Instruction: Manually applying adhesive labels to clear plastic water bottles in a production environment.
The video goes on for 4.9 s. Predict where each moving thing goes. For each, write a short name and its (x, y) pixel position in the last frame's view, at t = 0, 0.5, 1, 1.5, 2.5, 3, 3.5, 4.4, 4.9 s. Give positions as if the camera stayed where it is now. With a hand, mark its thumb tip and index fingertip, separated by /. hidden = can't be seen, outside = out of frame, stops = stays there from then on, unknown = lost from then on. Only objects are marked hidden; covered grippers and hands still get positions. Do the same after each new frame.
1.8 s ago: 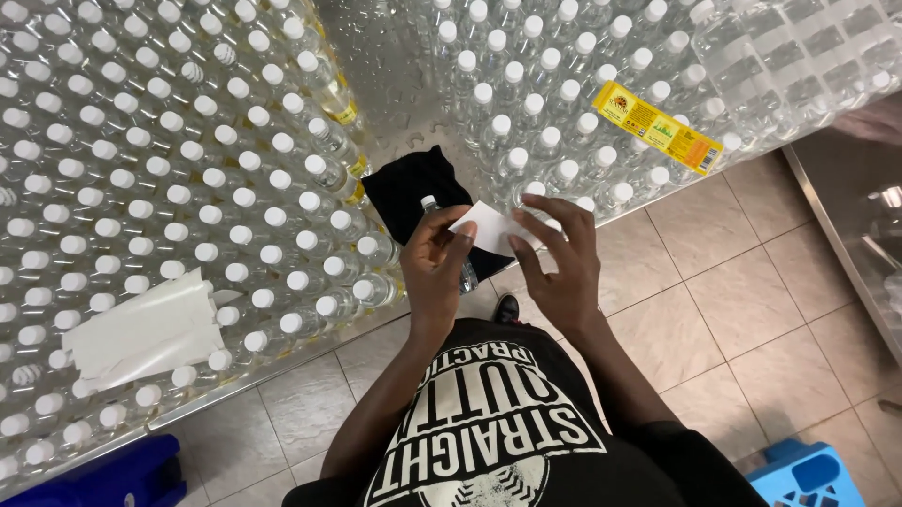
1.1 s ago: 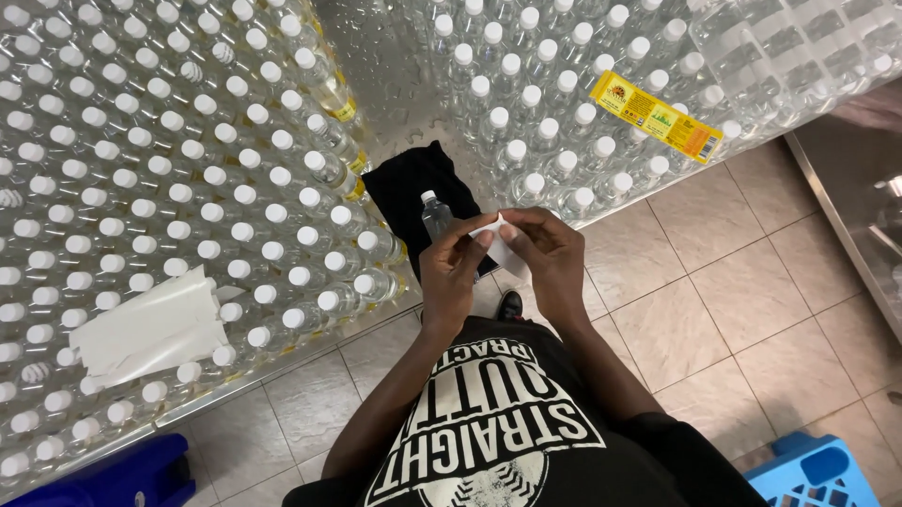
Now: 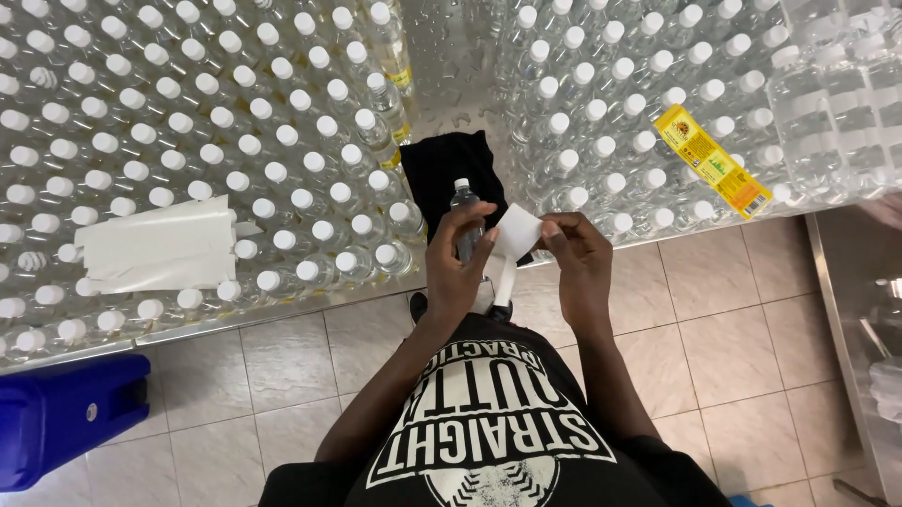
yellow adhesive label: (517, 232) (547, 218) (472, 218) (526, 202) (487, 221) (484, 251) (478, 259) (474, 261) (482, 257)
white backing paper strip: (500, 279) (499, 241) (391, 224) (166, 238) (155, 238) stops
left hand: (495, 230)/(485, 199) (514, 249)/(518, 213) (348, 223)/(370, 224) (91, 256)/(89, 247) (468, 234)/(456, 215) (465, 253)/(457, 258) (465, 257)/(456, 262) (467, 260)/(457, 263) (470, 263)/(455, 254)
right hand: (550, 221)/(541, 221) (520, 234)/(514, 225) (522, 224)/(511, 219) (566, 213)/(554, 210) (506, 260)/(492, 259) (500, 247)/(503, 249) (496, 250)/(502, 250) (491, 256)/(497, 254) (490, 265)/(516, 243)

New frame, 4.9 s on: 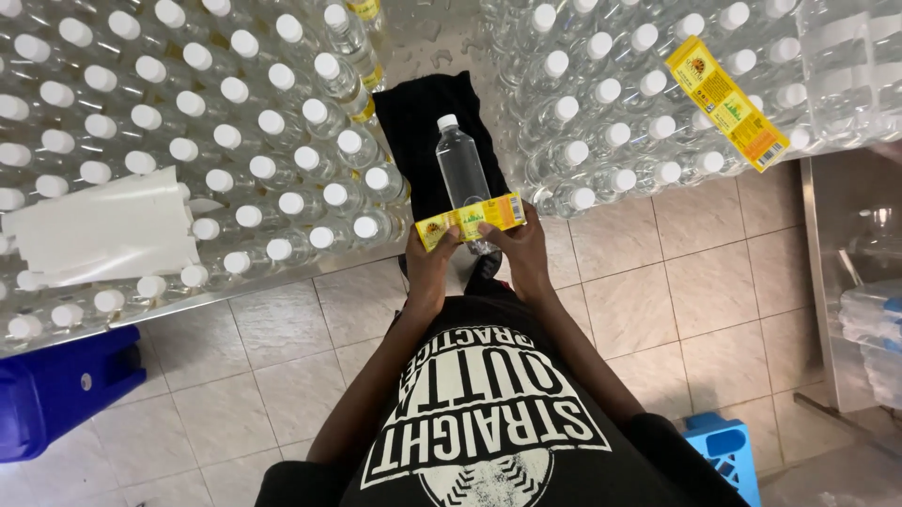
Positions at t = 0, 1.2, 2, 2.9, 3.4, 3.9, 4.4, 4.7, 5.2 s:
clear plastic water bottle: (464, 180) (438, 209) (569, 220) (443, 48) (374, 15) stops
black cloth: (435, 144) (435, 144) (435, 144) (435, 144) (435, 144) (426, 157) (447, 160) (446, 160) (454, 162)
yellow adhesive label: (471, 220) (485, 238) (502, 175) (425, 73) (404, 58) (387, 46) stops
left hand: (458, 226)/(442, 215) (460, 206)/(424, 162) (515, 243)/(507, 207) (422, 302)/(407, 241) (354, 291)/(343, 251) (394, 290)/(404, 256) (471, 300)/(476, 268) (477, 279)/(473, 238) (489, 284)/(482, 230)
right hand: (480, 228)/(507, 201) (479, 251)/(489, 196) (532, 235)/(582, 202) (425, 75)/(453, 28) (390, 37)/outside (438, 106)/(434, 80) (549, 220)/(548, 209) (447, 167)/(439, 153) (438, 148)/(437, 123)

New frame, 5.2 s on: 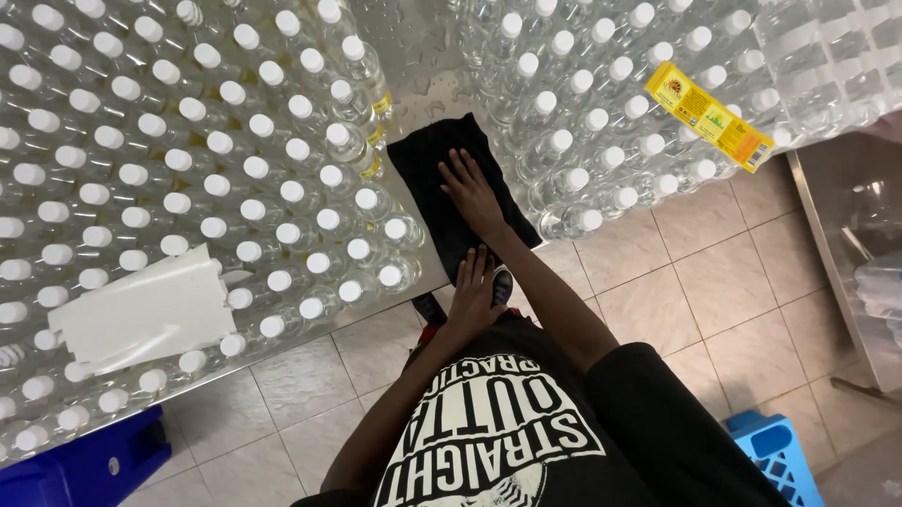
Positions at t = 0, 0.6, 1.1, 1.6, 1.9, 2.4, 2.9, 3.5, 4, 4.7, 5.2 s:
clear plastic water bottle: (568, 224) (568, 224) (569, 229) (488, 214) (482, 214) (489, 208) stops
black cloth: (458, 194) (474, 187) (476, 178) stops
yellow adhesive label: hidden hidden hidden hidden hidden (712, 110) (652, 176) (623, 235) (582, 237) (511, 244) (484, 238)
white backing paper strip: hidden hidden hidden hidden hidden hidden hidden hidden hidden (503, 298) (477, 282)
left hand: (507, 307)/(493, 255) (504, 296)/(495, 256) (491, 303)/(489, 264) (491, 314)/(493, 289) (508, 357)/(530, 339) (586, 426)/(618, 396) (625, 233)/(597, 182) (625, 228)/(614, 212) (547, 234)/(547, 215) (499, 242)/(475, 206) (498, 285)/(479, 219)
right hand: (440, 184)/(437, 161) (513, 240)/(520, 222) (548, 229)/(591, 211) (466, 198)/(485, 160) (473, 200)/(484, 165) (702, 137)/(697, 108) (693, 185)/(694, 168) (617, 240)/(625, 211) (625, 216)/(613, 214) (542, 228)/(532, 229) (490, 253)/(483, 249)

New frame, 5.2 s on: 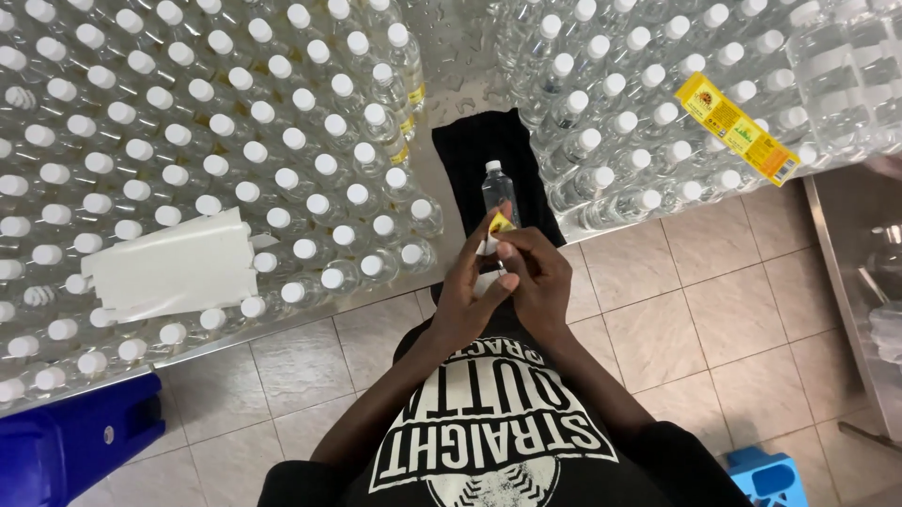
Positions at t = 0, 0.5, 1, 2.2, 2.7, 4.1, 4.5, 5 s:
yellow adhesive label: (499, 225) (454, 244) (548, 203) (513, 224) (518, 236) (511, 242) (511, 242) (532, 232)
white backing paper strip: (489, 268) (408, 241) (162, 278) (169, 267) stops
left hand: (509, 269)/(496, 206) (367, 233)/(398, 214) (63, 303)/(65, 277) (498, 230)/(488, 226) (501, 233)/(488, 235) (496, 244)/(486, 254) (498, 242)/(487, 252) (512, 236)/(487, 228)
right hand: (503, 240)/(497, 237) (487, 244)/(479, 241) (586, 215)/(573, 216) (548, 249)/(537, 246) (539, 229)/(540, 233) (524, 240)/(529, 239) (523, 244)/(529, 237) (531, 247)/(547, 225)

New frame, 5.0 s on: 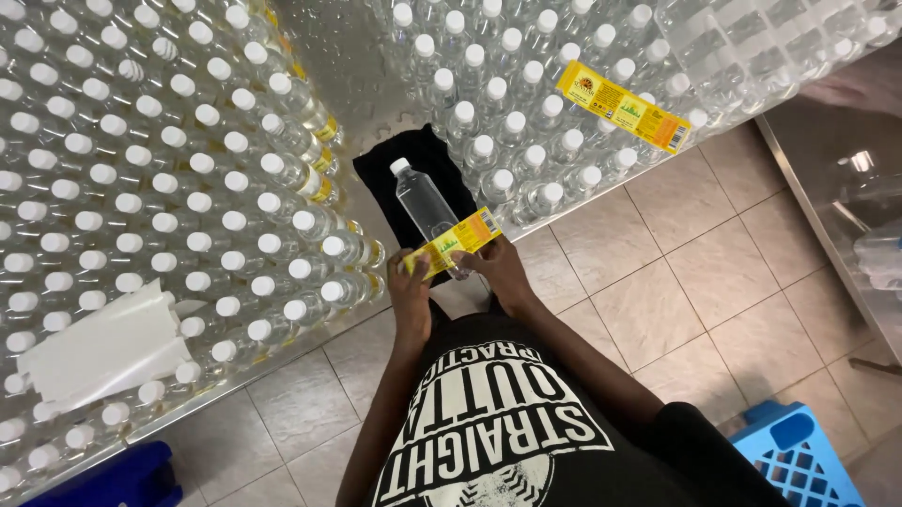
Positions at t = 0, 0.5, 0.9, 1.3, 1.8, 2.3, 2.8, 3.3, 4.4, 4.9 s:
clear plastic water bottle: (430, 215) (398, 237) (414, 238) (440, 238) (542, 197) (510, 240) (391, 180) (337, 130) (329, 137) (329, 137)
clear plastic water bottle: (492, 193) (492, 193) (492, 193) (492, 193) (492, 193) (492, 193) (492, 193) (492, 193) (484, 209) (433, 212)
yellow adhesive label: (452, 244) (451, 232) (460, 260) (472, 261) (475, 190) (478, 254) (381, 200) (342, 153) stops
left hand: (431, 252)/(411, 247) (397, 216)/(371, 213) (433, 221)/(401, 208) (471, 238)/(432, 199) (516, 253)/(493, 213) (503, 263)/(478, 223) (459, 300)/(415, 262) (426, 314)/(401, 282) (461, 304)/(454, 280) (446, 315)/(440, 293)
right hand: (450, 259)/(469, 233) (457, 262)/(483, 214) (444, 272)/(455, 212) (476, 267)/(482, 215) (514, 207)/(557, 176) (483, 281)/(503, 218) (378, 204)/(402, 154) (329, 150)/(339, 104) (476, 222)/(497, 188) (428, 209)/(457, 176)

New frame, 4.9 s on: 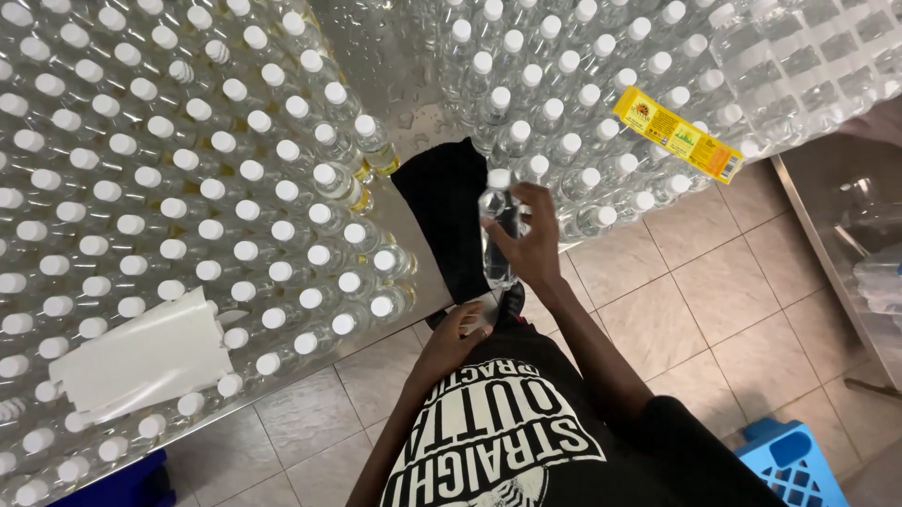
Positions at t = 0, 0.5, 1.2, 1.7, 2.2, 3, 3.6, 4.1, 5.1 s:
clear plastic water bottle: (498, 228) (464, 253) (466, 245) stops
yellow adhesive label: hidden hidden (675, 133) (671, 123) (562, 210) (585, 254) (564, 239) (568, 220) (496, 235)
white backing paper strip: hidden hidden hidden hidden hidden hidden (558, 279) (551, 255) (252, 299)
left hand: (492, 329)/(480, 306) (488, 324)/(477, 302) (490, 277)/(475, 258) (508, 254)/(500, 232) (543, 211)/(532, 189) (556, 232)/(561, 216) (549, 230)/(524, 191) (530, 244)/(540, 221) (172, 340)/(171, 309)
right hand: (481, 223)/(513, 191) (438, 235)/(448, 210) (662, 157)/(663, 132) (698, 149)/(689, 135) (596, 216)/(594, 196) (596, 223)/(590, 218) (597, 232)/(590, 217) (595, 217)/(587, 213) (560, 215)/(549, 211)

